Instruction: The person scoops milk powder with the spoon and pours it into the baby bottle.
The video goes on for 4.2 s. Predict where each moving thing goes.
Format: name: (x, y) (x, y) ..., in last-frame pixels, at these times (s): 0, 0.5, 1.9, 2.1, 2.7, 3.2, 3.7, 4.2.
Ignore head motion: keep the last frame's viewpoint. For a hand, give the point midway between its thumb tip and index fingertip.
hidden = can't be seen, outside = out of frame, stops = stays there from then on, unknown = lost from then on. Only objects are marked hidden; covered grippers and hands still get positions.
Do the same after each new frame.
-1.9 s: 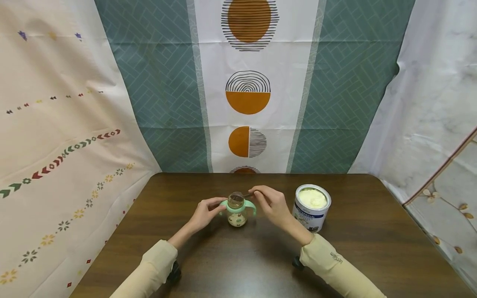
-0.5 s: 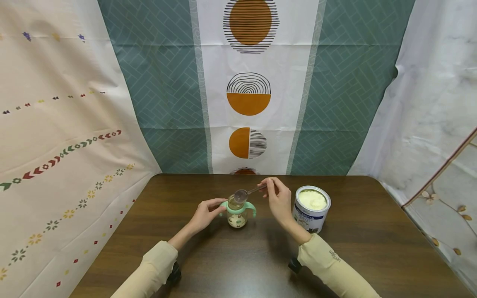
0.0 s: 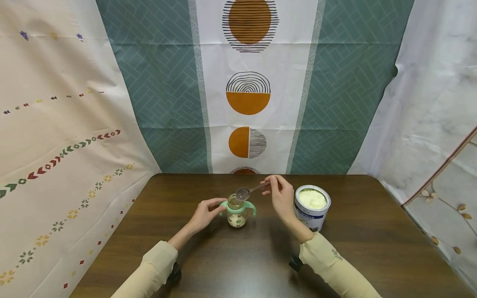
translucent brown spoon: (249, 191) (253, 189) (274, 183) (279, 181) (297, 178) (307, 180) (317, 186) (319, 193)
right hand: (265, 178) (270, 175) (292, 170) (297, 170) (316, 165) (329, 167) (332, 170) (324, 181)

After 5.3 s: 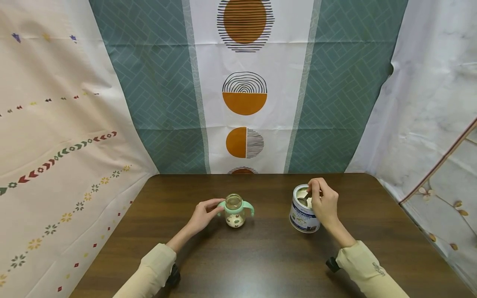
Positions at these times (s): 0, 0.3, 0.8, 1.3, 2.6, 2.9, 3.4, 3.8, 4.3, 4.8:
translucent brown spoon: (306, 197) (307, 196) (311, 194) (315, 195) (317, 188) (317, 187) (313, 184) (310, 182) (301, 182) (293, 180)
right hand: (311, 183) (317, 179) (327, 177) (331, 180) (335, 177) (336, 175) (332, 172) (328, 171) (321, 170) (313, 169)

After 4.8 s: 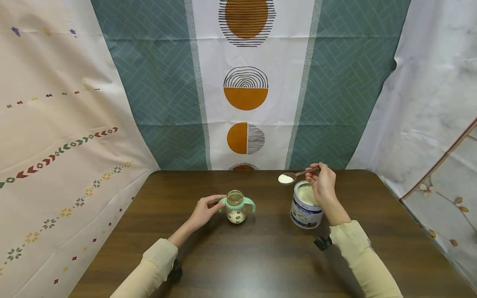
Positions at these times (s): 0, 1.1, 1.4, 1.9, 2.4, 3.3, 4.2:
translucent brown spoon: (294, 175) (277, 173) (271, 174) (264, 176) (259, 180) (246, 184) (242, 192)
right hand: (314, 164) (296, 163) (290, 164) (282, 166) (277, 169) (264, 173) (250, 175)

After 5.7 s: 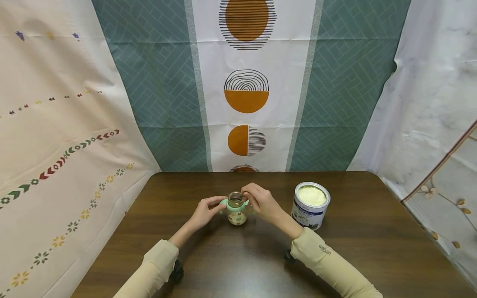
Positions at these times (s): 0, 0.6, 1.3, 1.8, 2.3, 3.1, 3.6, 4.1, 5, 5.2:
translucent brown spoon: (239, 199) (241, 196) (244, 190) (247, 188) (255, 181) (268, 174) (281, 170) (299, 172) (318, 186) (318, 187)
right hand: (240, 194) (247, 187) (261, 176) (264, 176) (273, 171) (289, 167) (302, 162) (319, 162) (332, 167) (329, 170)

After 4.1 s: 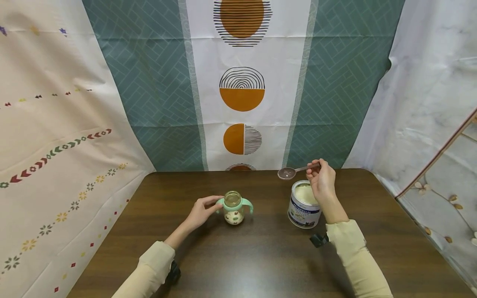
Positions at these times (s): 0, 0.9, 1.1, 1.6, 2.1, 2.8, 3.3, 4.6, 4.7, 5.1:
translucent brown spoon: (295, 171) (315, 184) (315, 186) (313, 189) (305, 192) (304, 192) (306, 192) (314, 188) (314, 188) (316, 183)
right hand: (315, 161) (328, 166) (326, 169) (315, 176) (307, 180) (308, 179) (319, 174) (336, 176) (336, 177) (338, 173)

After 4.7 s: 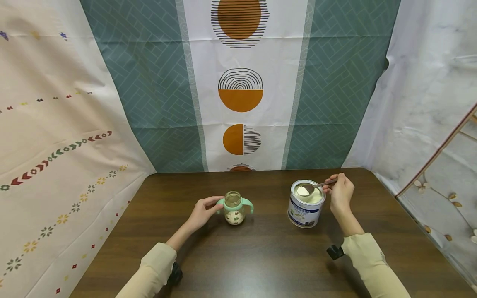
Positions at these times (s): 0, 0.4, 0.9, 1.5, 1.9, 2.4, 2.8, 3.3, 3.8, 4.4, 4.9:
translucent brown spoon: (313, 187) (315, 182) (318, 182) (317, 180) (318, 179) (314, 179) (310, 179) (309, 177) (305, 174) (293, 175) (279, 174)
right hand: (335, 176) (336, 172) (340, 174) (338, 173) (340, 172) (335, 171) (331, 171) (330, 169) (327, 165) (313, 165) (300, 164)

